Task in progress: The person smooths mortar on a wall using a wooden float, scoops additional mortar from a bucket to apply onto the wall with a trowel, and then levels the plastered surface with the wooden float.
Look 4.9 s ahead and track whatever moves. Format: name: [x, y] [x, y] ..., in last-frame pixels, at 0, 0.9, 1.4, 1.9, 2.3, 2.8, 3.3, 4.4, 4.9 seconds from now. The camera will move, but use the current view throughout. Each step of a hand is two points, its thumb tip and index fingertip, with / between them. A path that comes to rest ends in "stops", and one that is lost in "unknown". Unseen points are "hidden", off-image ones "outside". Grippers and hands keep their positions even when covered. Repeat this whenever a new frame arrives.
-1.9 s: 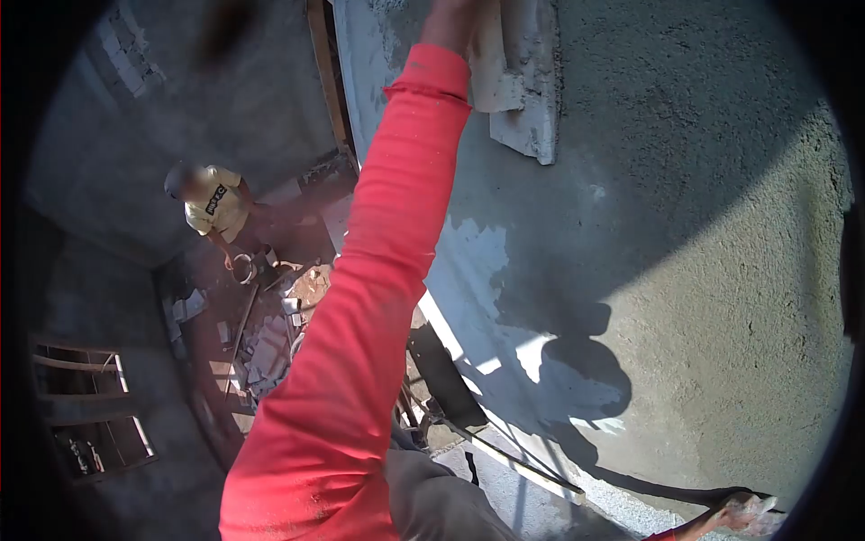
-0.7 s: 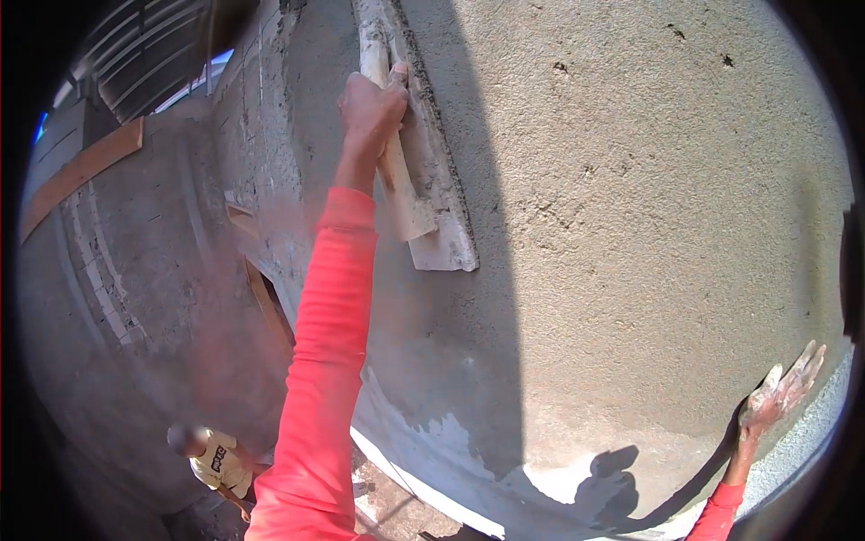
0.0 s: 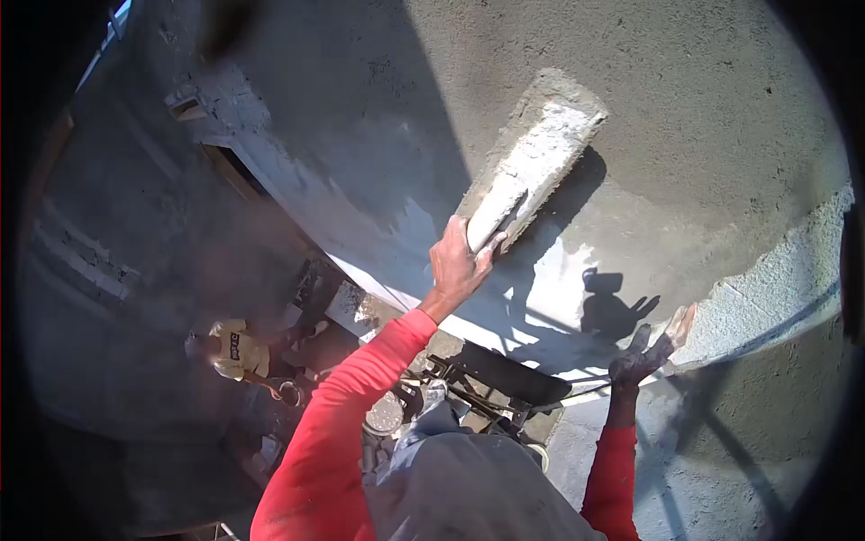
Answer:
wooden float: [527, 169] [352, 433] [423, 465] [426, 471] [441, 458] [444, 473] [437, 448] [479, 466] [411, 492]
metal trowel: hidden hidden hidden [470, 414] [462, 443] [486, 388] [512, 417] [476, 393] [476, 420]
left hand: [494, 233]/[470, 222] [376, 398]/[371, 408] [431, 406]/[429, 412] [432, 407]/[430, 416] [443, 393]/[446, 401] [456, 400]/[458, 410] [465, 404]/[472, 409] [450, 400]/[460, 401] [379, 428]/[390, 435]
right hand: [643, 329]/[681, 310] [545, 422]/[547, 422] [443, 430]/[452, 436] [466, 421]/[470, 424] [481, 448]/[485, 428] [489, 405]/[495, 402] [491, 427]/[492, 432] [485, 408]/[490, 411] [476, 438]/[480, 443]

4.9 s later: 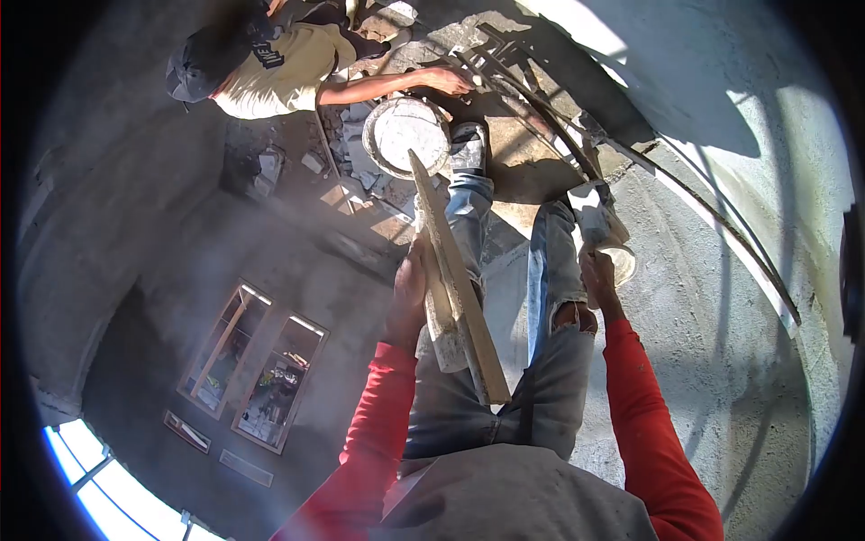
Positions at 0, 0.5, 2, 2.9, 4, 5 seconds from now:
wooden float: [453, 284] [467, 209] [615, 270] stops
metal trowel: [591, 216] [604, 201] [623, 286] hidden [668, 422] [625, 463]
long wooden straightedge: [710, 216] [710, 216] [710, 216] [738, 246] [667, 339] [641, 375]
left hand: [415, 238]/[436, 242] [405, 229]/[393, 217] [521, 233]/[509, 241] [541, 239]/[531, 238] [603, 275]/[591, 272] [642, 410]/[636, 398]
right hand: [583, 255]/[586, 264] [580, 255]/[585, 274] [591, 282]/[591, 281] [785, 326]/[783, 332] [669, 409]/[668, 410] [640, 444]/[636, 444]

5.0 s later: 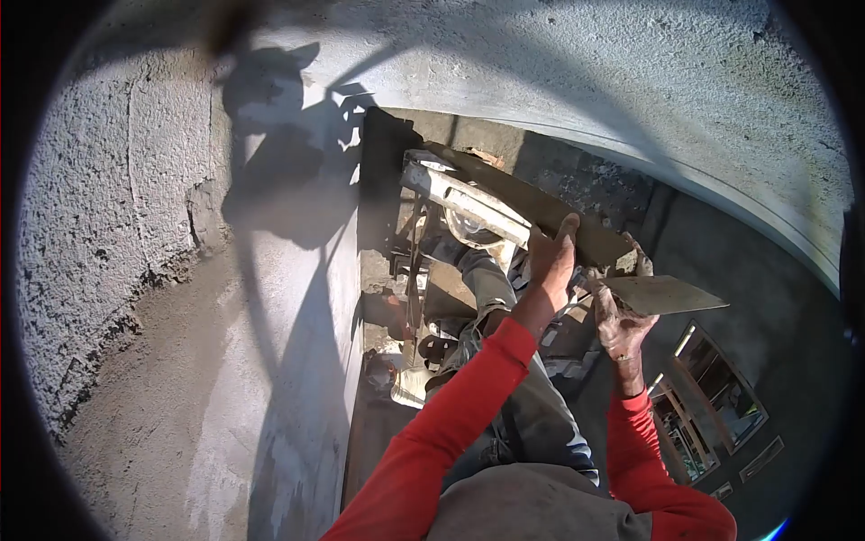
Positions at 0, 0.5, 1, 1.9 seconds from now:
metal trowel: [657, 295] [696, 316] [723, 297] [653, 221]
long wooden straightedge: [534, 203] [586, 213] [628, 225] [620, 155]
left hand: [572, 215]/[563, 217] [628, 234]/[619, 240] [661, 242]/[653, 255] [408, 348]/[409, 351]
right hand: [597, 284]/[625, 249] [642, 289]/[671, 272] [681, 281]/[696, 274] [625, 245]/[621, 252]

